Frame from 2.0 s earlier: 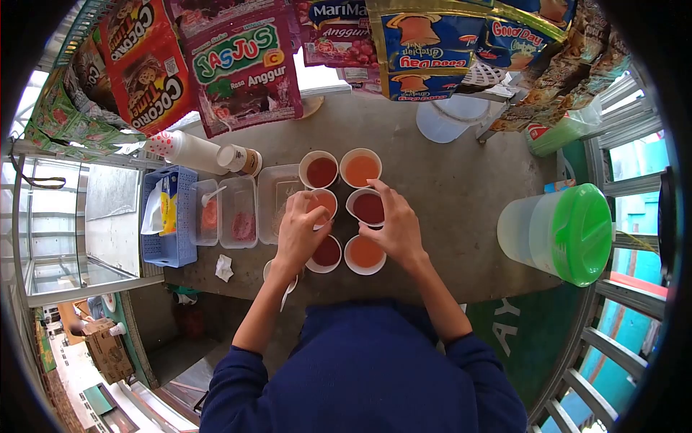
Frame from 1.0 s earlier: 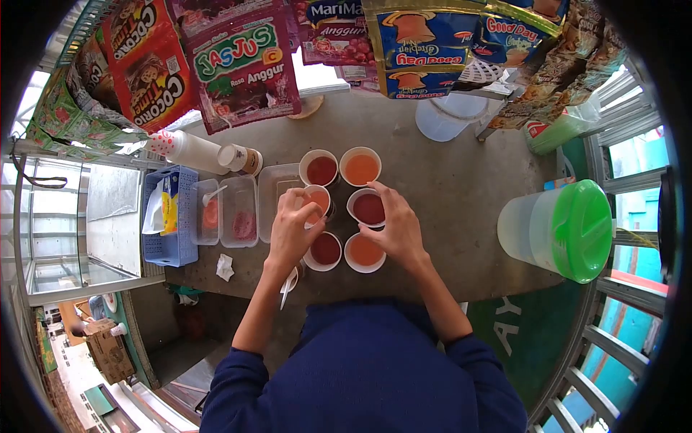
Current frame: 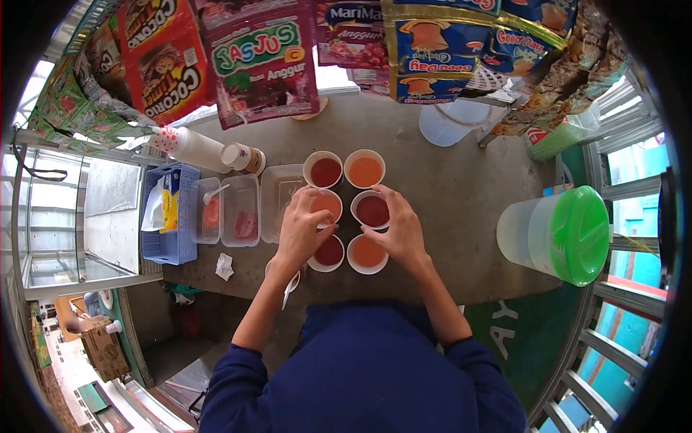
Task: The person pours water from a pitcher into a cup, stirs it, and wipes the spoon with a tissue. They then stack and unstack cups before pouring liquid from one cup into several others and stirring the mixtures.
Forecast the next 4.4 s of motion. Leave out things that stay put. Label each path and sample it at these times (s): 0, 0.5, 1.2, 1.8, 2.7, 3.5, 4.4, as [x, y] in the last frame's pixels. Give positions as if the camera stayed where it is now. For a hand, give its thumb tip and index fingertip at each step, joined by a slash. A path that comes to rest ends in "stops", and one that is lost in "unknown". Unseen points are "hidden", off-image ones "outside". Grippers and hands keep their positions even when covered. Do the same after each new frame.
paper cup with a little dark red liquid: [283, 275] [283, 275] [282, 274] [325, 294] [355, 293] [362, 289] [364, 289]
white plastic spoon: [287, 294] [287, 294] [284, 286] [318, 308] [346, 309] [359, 300] [364, 300]
left hand: [334, 227]/[328, 221] [306, 214]/[296, 210] [311, 286]/[269, 264] [339, 299]/[311, 276] [360, 300]/[344, 274] [365, 300]/[350, 271] [368, 298]/[354, 270]
right hand: [368, 227]/[377, 186] [380, 203]/[385, 179] [336, 265]/[333, 246] [332, 314]/[335, 310] [359, 309]/[363, 306] [371, 303]/[373, 300] [374, 305]/[377, 303]

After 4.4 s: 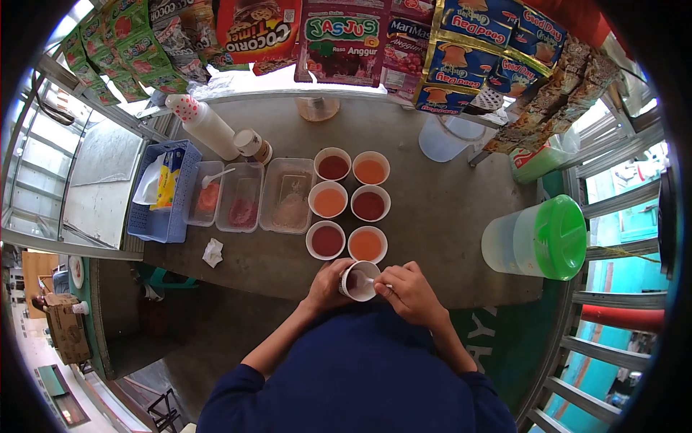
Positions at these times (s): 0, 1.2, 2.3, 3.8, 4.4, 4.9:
paper cup with a little dark red liquid: [361, 280] [361, 280] [364, 284] [370, 292] [368, 288] [364, 288]
white plastic spoon: [370, 280] [366, 280] [376, 284] [377, 293] [375, 288] [364, 293]
left hand: [362, 293]/[353, 261] [361, 296]/[350, 261] [365, 299]/[354, 264] [371, 302]/[364, 271] [370, 300]/[361, 268] [367, 301]/[358, 269]
right hand: [378, 287]/[379, 287] [388, 296]/[386, 297] [396, 287]/[395, 290] [395, 299]/[395, 303] [387, 291]/[383, 294] [380, 295]/[377, 299]

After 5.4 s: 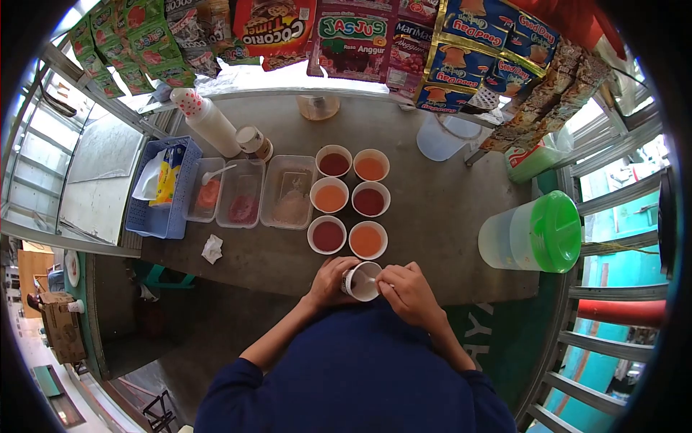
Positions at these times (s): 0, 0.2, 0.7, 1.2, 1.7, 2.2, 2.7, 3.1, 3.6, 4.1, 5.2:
paper cup with a little dark red liquid: [363, 280] [362, 281] [330, 281] [281, 266] [269, 258] [266, 257] [266, 257] [266, 258] [257, 277] [252, 265] [253, 252]
white plastic spoon: [371, 280] [371, 281] [327, 286] [266, 266] [252, 256] [253, 262] [251, 267] [254, 268] [244, 290] [240, 277] [238, 260]
left hand: [364, 295]/[356, 261] [361, 295]/[353, 263] [331, 287]/[317, 262] [285, 274]/[268, 249] [274, 266]/[256, 242] [271, 268]/[253, 240] [272, 267]/[250, 244] [272, 270]/[252, 245] [264, 287]/[241, 262] [261, 279]/[239, 251] [266, 264]/[242, 238]
right hand: [381, 286]/[379, 288] [378, 284]/[375, 287] [342, 286]/[340, 289] [272, 263]/[277, 264] [254, 253]/[263, 259] [255, 250]/[264, 261] [253, 258]/[262, 266] [253, 265]/[263, 268] [247, 284]/[255, 291] [241, 270]/[251, 273] [239, 254]/[250, 260]

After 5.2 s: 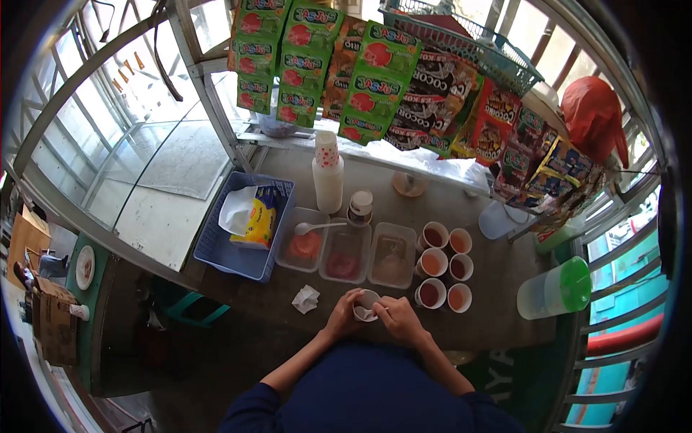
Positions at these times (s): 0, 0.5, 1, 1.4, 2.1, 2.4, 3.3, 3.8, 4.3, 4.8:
paper cup with a little dark red liquid: [365, 305] [361, 307] [313, 348] [279, 374] [222, 348] [257, 345] [357, 308] [362, 297] stops
white plastic spoon: [369, 311] [366, 311] [311, 354] [275, 383] [213, 356] [251, 353] [360, 309] [365, 295] stops
left hand: [371, 317]/[361, 291] [365, 322]/[358, 292] [322, 360]/[306, 334] [285, 385]/[273, 362] [229, 360]/[219, 335] [261, 358]/[255, 332] [361, 319]/[358, 289] [363, 310]/[361, 281] stops
right hand: [377, 305]/[378, 311] [374, 312]/[376, 317] [317, 353]/[321, 356] [282, 385]/[286, 387] [214, 356]/[221, 359] [254, 352]/[257, 355] [366, 302]/[366, 308] [369, 293]/[370, 299] stops

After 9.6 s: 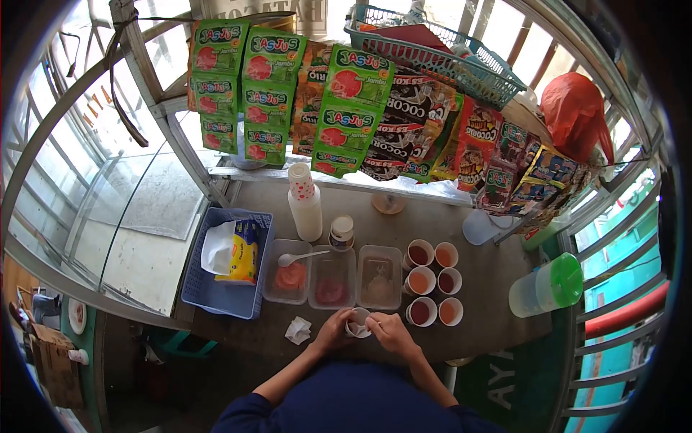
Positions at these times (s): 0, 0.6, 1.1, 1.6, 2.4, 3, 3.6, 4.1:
left hand: [358, 338]/[354, 311] [362, 342]/[351, 314] [362, 339]/[349, 317] [361, 335]/[333, 322] [362, 333]/[336, 319] [362, 325]/[336, 311] [359, 320]/[334, 306] [358, 322]/[335, 308]
right hand: [369, 319]/[371, 324] [368, 323]/[368, 328] [367, 327]/[366, 330] [361, 342]/[360, 341] [359, 340]/[359, 339] [360, 336]/[361, 335] [360, 331]/[363, 331] [355, 338]/[359, 338]

